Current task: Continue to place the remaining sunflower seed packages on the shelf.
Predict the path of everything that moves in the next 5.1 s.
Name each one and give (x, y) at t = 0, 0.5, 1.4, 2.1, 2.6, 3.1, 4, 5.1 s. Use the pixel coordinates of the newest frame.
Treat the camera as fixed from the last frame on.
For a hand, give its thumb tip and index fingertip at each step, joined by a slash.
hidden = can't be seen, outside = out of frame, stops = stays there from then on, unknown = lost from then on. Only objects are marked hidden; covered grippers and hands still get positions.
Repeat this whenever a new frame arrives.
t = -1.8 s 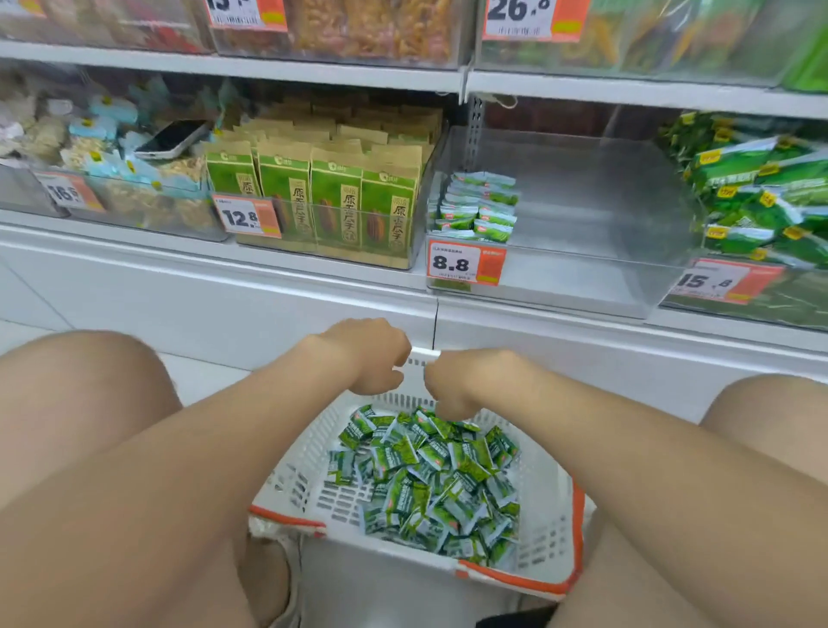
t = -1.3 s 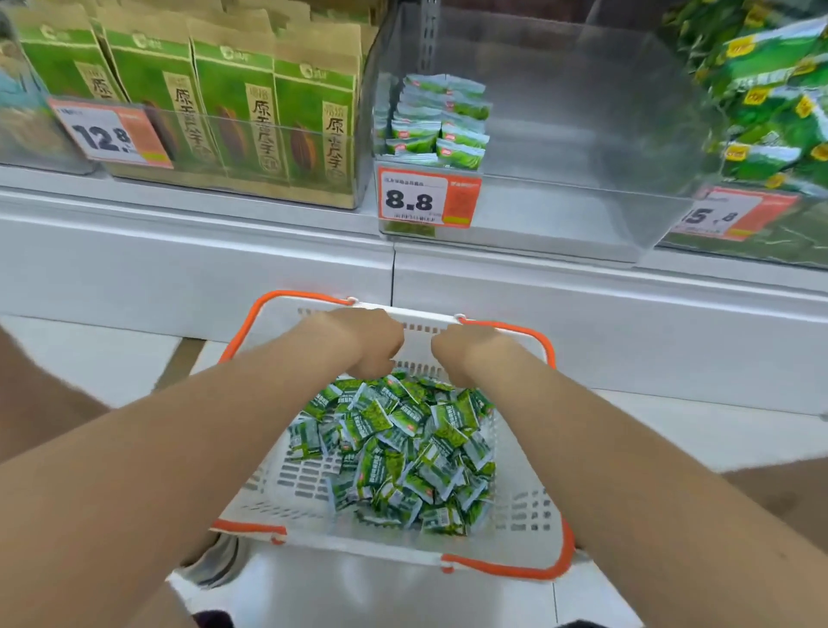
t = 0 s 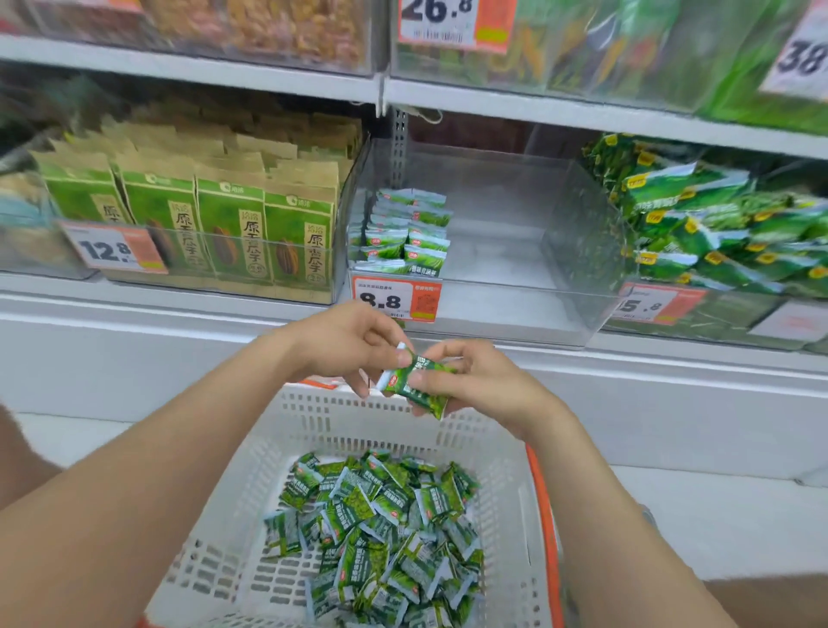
small green snack packet: (417, 383) (459, 226) (424, 261) (426, 264) (426, 264) (426, 264) (426, 264) hidden
small green snack packet: hidden hidden hidden hidden hidden (393, 402) (460, 215) (426, 263)
left hand: (410, 361)/(405, 365) (364, 265)/(380, 252) (380, 255)/(380, 246) (364, 476)/(350, 489) (377, 483)/(363, 496) (401, 405)/(392, 394) (390, 293)/(389, 276) (404, 417)/(398, 428)
right hand: (412, 380)/(418, 372) (452, 225)/(456, 219) (422, 269)/(458, 254) (436, 492)/(439, 499) (406, 558)/(412, 536) (400, 390)/(403, 413) (461, 222)/(465, 222) (418, 375)/(421, 386)

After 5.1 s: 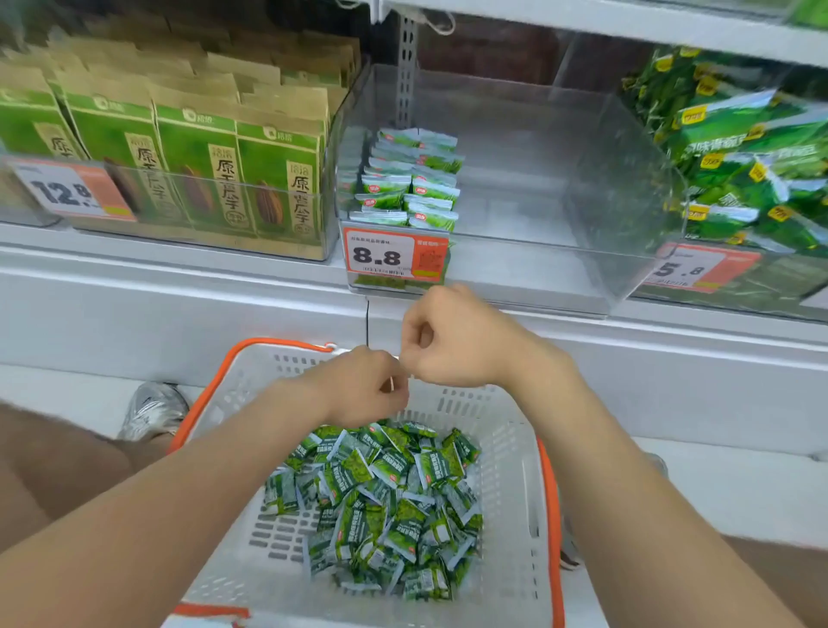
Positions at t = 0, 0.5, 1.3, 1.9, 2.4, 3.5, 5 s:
small green snack packet: hidden hidden (402, 395) (449, 269) (444, 220) (441, 251) (441, 251)
left hand: (402, 393)/(395, 405) (382, 477)/(368, 487) (390, 364)/(388, 377) (380, 220)/(388, 232) (399, 241)/(387, 242) (404, 314)/(395, 321) (394, 338)/(395, 356)
right hand: (418, 350)/(420, 363) (450, 532)/(426, 512) (399, 366)/(395, 383) (432, 279)/(459, 267) (441, 227)/(445, 208) (442, 315)/(432, 335) (413, 388)/(416, 378)

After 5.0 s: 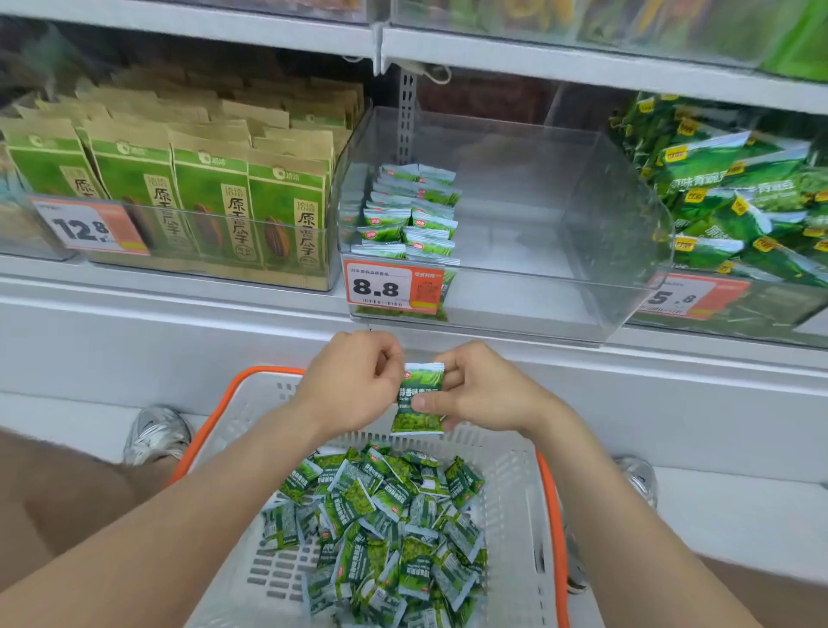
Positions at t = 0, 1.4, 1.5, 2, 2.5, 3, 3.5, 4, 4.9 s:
small green snack packet: (419, 398) (465, 188) stops
small green snack packet: hidden hidden hidden hidden hidden hidden (415, 436) (402, 398) (488, 215)
left hand: (395, 359)/(396, 377) (454, 238)/(452, 234) (454, 238)/(451, 234) (418, 235)/(422, 240) (385, 467)/(371, 480) (380, 466)/(370, 479) (408, 437)/(405, 427) (401, 440)/(373, 434) (426, 237)/(419, 237)
right hand: (414, 408)/(417, 398) (472, 193)/(493, 197) (482, 199)/(495, 210) (472, 182)/(453, 192) (480, 476)/(470, 477) (470, 535)/(463, 530) (407, 457)/(424, 429) (407, 402)/(401, 396) (505, 217)/(514, 216)

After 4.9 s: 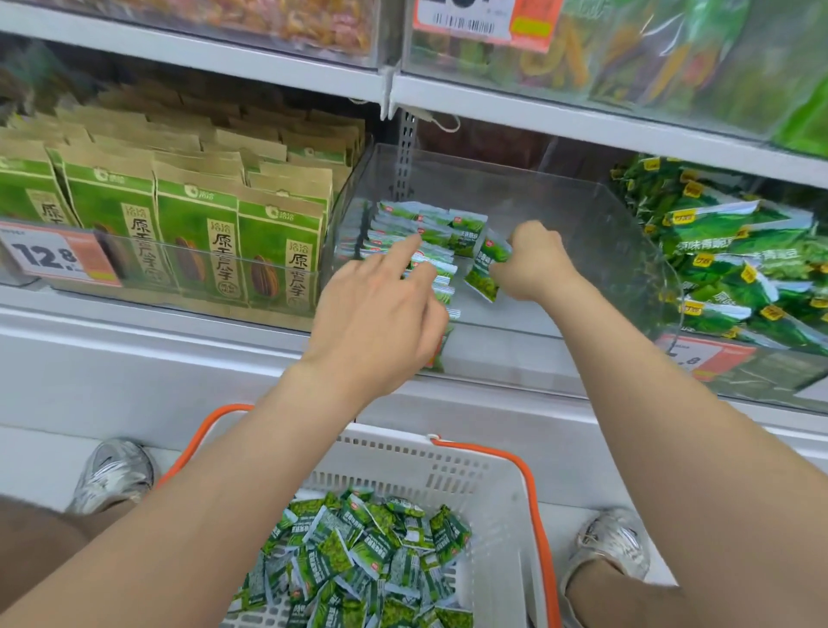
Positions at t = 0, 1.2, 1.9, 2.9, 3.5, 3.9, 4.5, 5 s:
small green snack packet: (488, 264) (460, 249) (460, 249) (460, 249) (460, 249) (460, 249) (460, 249) hidden
small green snack packet: hidden hidden hidden hidden (418, 510) (450, 406) (471, 265) (462, 258)
left hand: (427, 292)/(417, 287) (448, 325)/(424, 326) (438, 393)/(434, 379) (391, 598)/(382, 621) (411, 543)/(405, 519) (411, 404)/(419, 408) (417, 351)/(423, 333) (415, 354)/(425, 324)
right hand: (505, 267)/(514, 267) (508, 237)/(486, 241) (446, 455)/(462, 461) outside/(415, 614) (416, 530)/(420, 517) (457, 442)/(460, 411) (483, 270)/(499, 249) (485, 268)/(504, 253)

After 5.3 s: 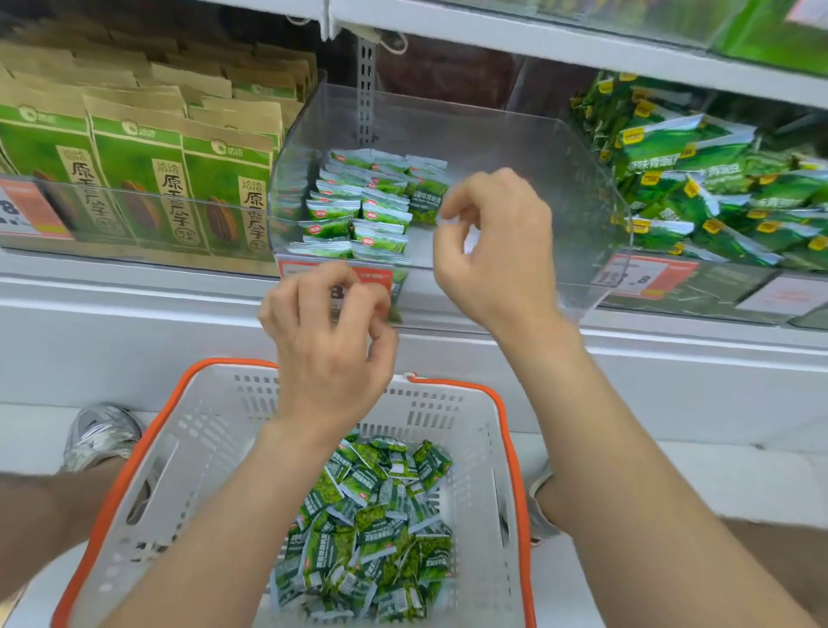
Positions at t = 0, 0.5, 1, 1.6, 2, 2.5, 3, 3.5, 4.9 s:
small green snack packet: hidden hidden hidden (383, 468) (390, 422) (435, 265) (435, 209) (427, 207) (431, 213)
left hand: (362, 309)/(374, 298) (354, 509)/(341, 526) (370, 512)/(370, 529) (387, 483)/(385, 464) (368, 401)/(385, 411) (347, 266)/(353, 270) (372, 230)/(362, 255) (370, 233)/(360, 259) (329, 576)/(353, 570)
right hand: (465, 225)/(454, 221) (453, 520)/(441, 515) (445, 576)/(421, 544) (399, 473)/(407, 468) (387, 426)/(393, 412) (421, 278)/(436, 258) (447, 205)/(464, 201) (425, 204)/(462, 195) (415, 602)/(406, 598)

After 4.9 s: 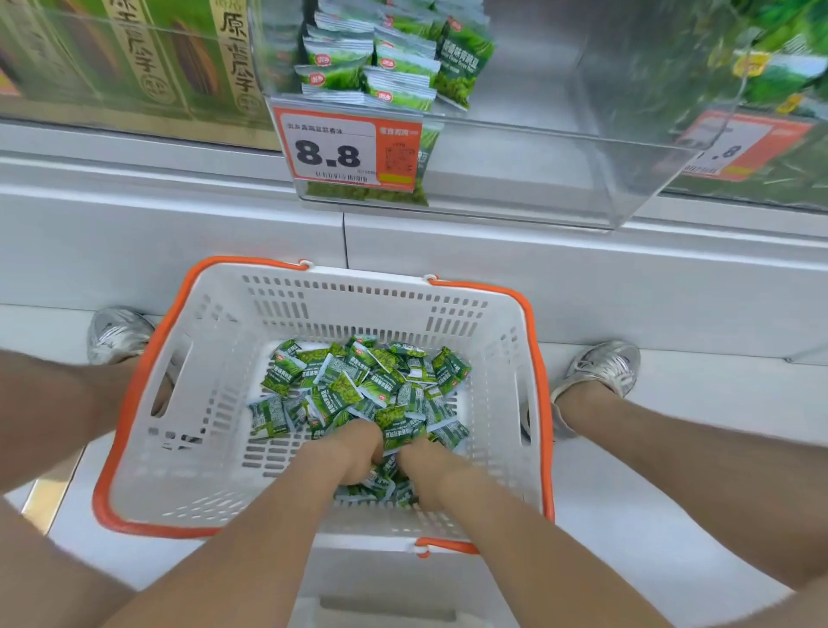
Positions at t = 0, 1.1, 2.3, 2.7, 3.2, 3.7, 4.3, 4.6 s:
small green snack packet: hidden (407, 324) (449, 71) stops
small green snack packet: hidden hidden hidden hidden hidden hidden (408, 395) (421, 350)
left hand: (352, 462)/(375, 458) (386, 285)/(391, 318) (430, 95)/(417, 129) (430, 94)/(417, 124) (409, 237)/(413, 233) (383, 422)/(405, 396) (403, 407)/(386, 395) (413, 358)/(397, 349)
right hand: (434, 485)/(426, 482) (393, 327)/(419, 336) (466, 64)/(477, 36) (475, 65)/(500, 48) (459, 215)/(457, 222) (449, 422)/(453, 432) (422, 402)/(443, 410) (419, 347)/(419, 339)

